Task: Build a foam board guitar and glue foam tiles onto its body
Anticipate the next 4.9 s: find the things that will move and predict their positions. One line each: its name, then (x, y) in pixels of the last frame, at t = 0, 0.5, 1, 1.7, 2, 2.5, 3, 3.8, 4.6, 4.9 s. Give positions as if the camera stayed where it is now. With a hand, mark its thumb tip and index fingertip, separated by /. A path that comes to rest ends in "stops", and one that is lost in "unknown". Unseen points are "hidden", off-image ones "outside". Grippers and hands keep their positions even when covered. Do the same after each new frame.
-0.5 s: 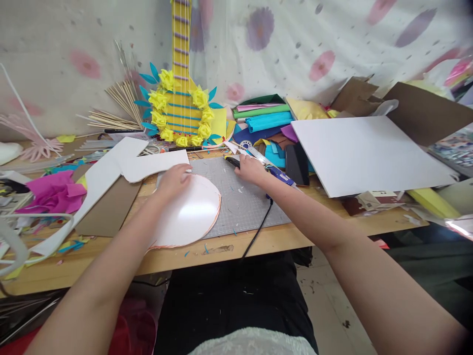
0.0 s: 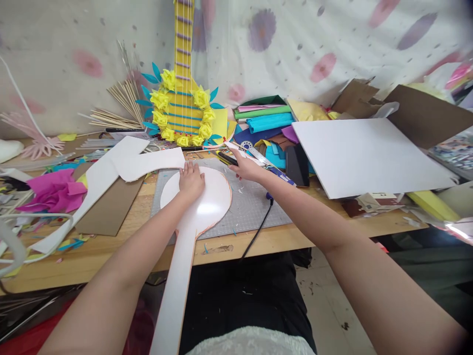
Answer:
black and yellow utility knife: (228, 160) (221, 166) (224, 170) (223, 163) (226, 163) (226, 163) (230, 165) (237, 171) (229, 162) (227, 161)
left hand: (203, 173)/(198, 164) (215, 176)/(207, 166) (215, 175)/(207, 166) (210, 171)/(210, 166) (212, 171)/(212, 166) (212, 171)/(212, 167) (212, 171)/(211, 167) (212, 171)/(211, 167) (201, 174)/(196, 161) (197, 175)/(189, 166)
right hand: (232, 167)/(229, 151) (225, 171)/(219, 161) (230, 174)/(223, 164) (227, 166)/(221, 159) (230, 166)/(222, 160) (233, 167)/(224, 160) (235, 169)/(226, 162) (244, 175)/(235, 167) (229, 177)/(226, 170) (224, 177)/(223, 179)

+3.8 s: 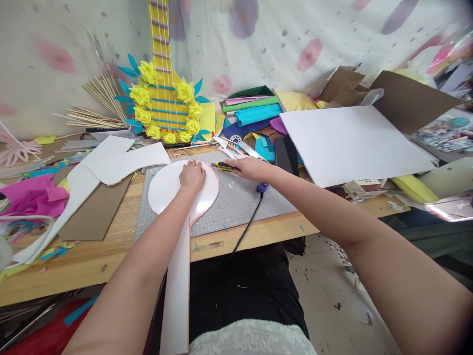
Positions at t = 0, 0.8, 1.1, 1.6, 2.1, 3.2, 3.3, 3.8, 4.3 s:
white guitar-shaped foam board: (183, 194) (179, 196) (178, 197) (178, 198) (171, 192) (175, 195) (175, 195) (182, 198) (182, 198)
black and yellow utility knife: (225, 167) (217, 158) (215, 157) (215, 157) (215, 157) (215, 157) (215, 157) (221, 154) (209, 162)
left hand: (201, 168)/(200, 164) (189, 172)/(184, 159) (185, 173)/(177, 164) (180, 172)/(174, 164) (163, 160)/(156, 149) (178, 158)/(175, 146) (179, 159)/(178, 148) (192, 167)/(194, 159) (211, 182)/(207, 172)
right hand: (233, 171)/(224, 162) (219, 173)/(215, 166) (213, 173)/(212, 175) (218, 168)/(211, 161) (215, 167)/(212, 166) (208, 169)/(202, 170) (212, 165)/(209, 168) (225, 159)/(223, 154) (211, 166)/(204, 159)

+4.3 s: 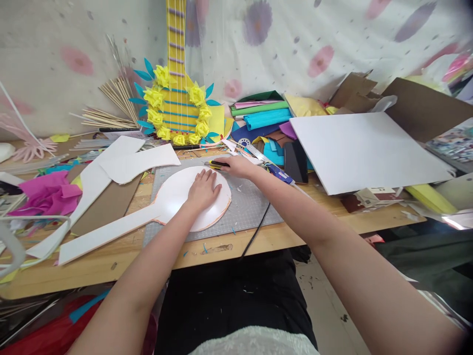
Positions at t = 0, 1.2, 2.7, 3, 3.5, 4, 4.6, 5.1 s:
black and yellow utility knife: (218, 165) (218, 162) (218, 164) (219, 164) (226, 168) (219, 166) (222, 166) (229, 170)
right hand: (219, 169)/(213, 162) (221, 164)/(213, 160) (224, 166)/(214, 162) (225, 167)/(215, 162) (232, 170)/(222, 164) (221, 168)/(215, 163) (226, 168)/(217, 164) (234, 172)/(224, 166)

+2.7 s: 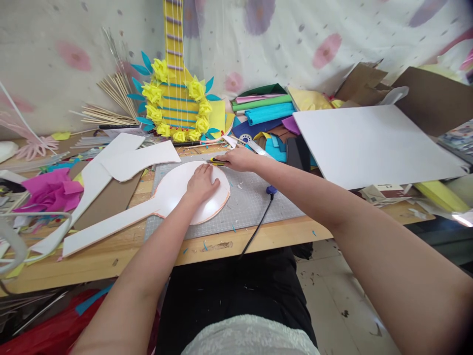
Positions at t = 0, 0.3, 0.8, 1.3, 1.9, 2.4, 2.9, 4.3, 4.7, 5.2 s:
white guitar-shaped foam board: (190, 193) (190, 194) (190, 193) (190, 193) (190, 193) (191, 194) (190, 193) (179, 180) (178, 175) (195, 147)
black and yellow utility knife: (218, 161) (219, 161) (226, 165) (219, 163) (222, 163) (229, 166) (233, 157) hidden hidden hidden
left hand: (217, 179)/(212, 167) (216, 179)/(212, 167) (216, 179)/(212, 167) (216, 179)/(213, 167) (215, 178)/(213, 167) (213, 178)/(213, 167) (212, 177)/(213, 164) (211, 148)/(215, 128) (217, 151)/(226, 130) (158, 143)/(152, 146)
right hand: (224, 162)/(214, 158) (225, 163)/(216, 159) (232, 166)/(223, 161) (221, 165)/(216, 160) (226, 164)/(217, 161) (235, 169)/(224, 163) (238, 164)/(233, 155) (222, 168)/(222, 171) (219, 170)/(224, 169) (227, 174)/(227, 162)

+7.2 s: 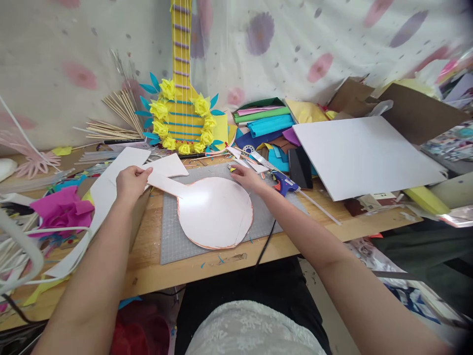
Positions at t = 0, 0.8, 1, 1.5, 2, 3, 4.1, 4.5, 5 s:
white guitar-shaped foam board: (214, 211) (213, 211) (213, 211) (207, 202) (176, 122) (246, 147) (243, 170) (243, 170) (242, 145)
white foam offcut with curved edge: (164, 166) (164, 166) (164, 166) (164, 166) (164, 166) (150, 176) (193, 173) (193, 224) (198, 201)
black and yellow utility knife: (234, 170) (238, 169) (237, 171) (239, 169) (237, 170) (256, 187) stops
right hand: (231, 175)/(229, 167) (241, 176)/(239, 166) (239, 177)/(238, 167) (238, 169)/(240, 162) (238, 180)/(238, 167) (223, 175)/(225, 178) (210, 167)/(215, 155) (216, 179)/(212, 176) (218, 185)/(221, 173)

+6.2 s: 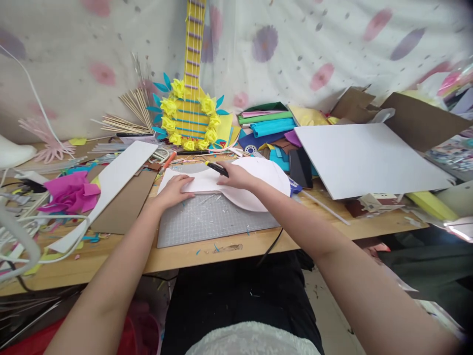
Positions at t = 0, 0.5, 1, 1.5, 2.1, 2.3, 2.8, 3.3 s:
white guitar-shaped foam board: (251, 185) (242, 194) (240, 211) (232, 159) (237, 144) (238, 145) (229, 146) (229, 146)
black and yellow utility knife: (218, 169) (234, 160) (220, 158) (228, 163) (236, 168) (236, 168) hidden hidden
blue hot glue gun: (294, 186) (294, 186) (294, 186) (289, 184) (299, 168) (291, 154) (245, 134) (264, 117)
left hand: (195, 194)/(195, 179) (184, 198)/(183, 184) (180, 200)/(183, 186) (174, 184)/(171, 171) (198, 175)/(190, 164) (205, 177)/(193, 161) (237, 154)/(248, 167) (247, 135)/(250, 146)
right hand: (219, 183)/(215, 162) (232, 170)/(234, 155) (220, 165)/(222, 154) (276, 187)/(288, 167) (288, 180)/(303, 148) (280, 167)/(296, 134) (237, 149)/(256, 123) (243, 131)/(239, 127)

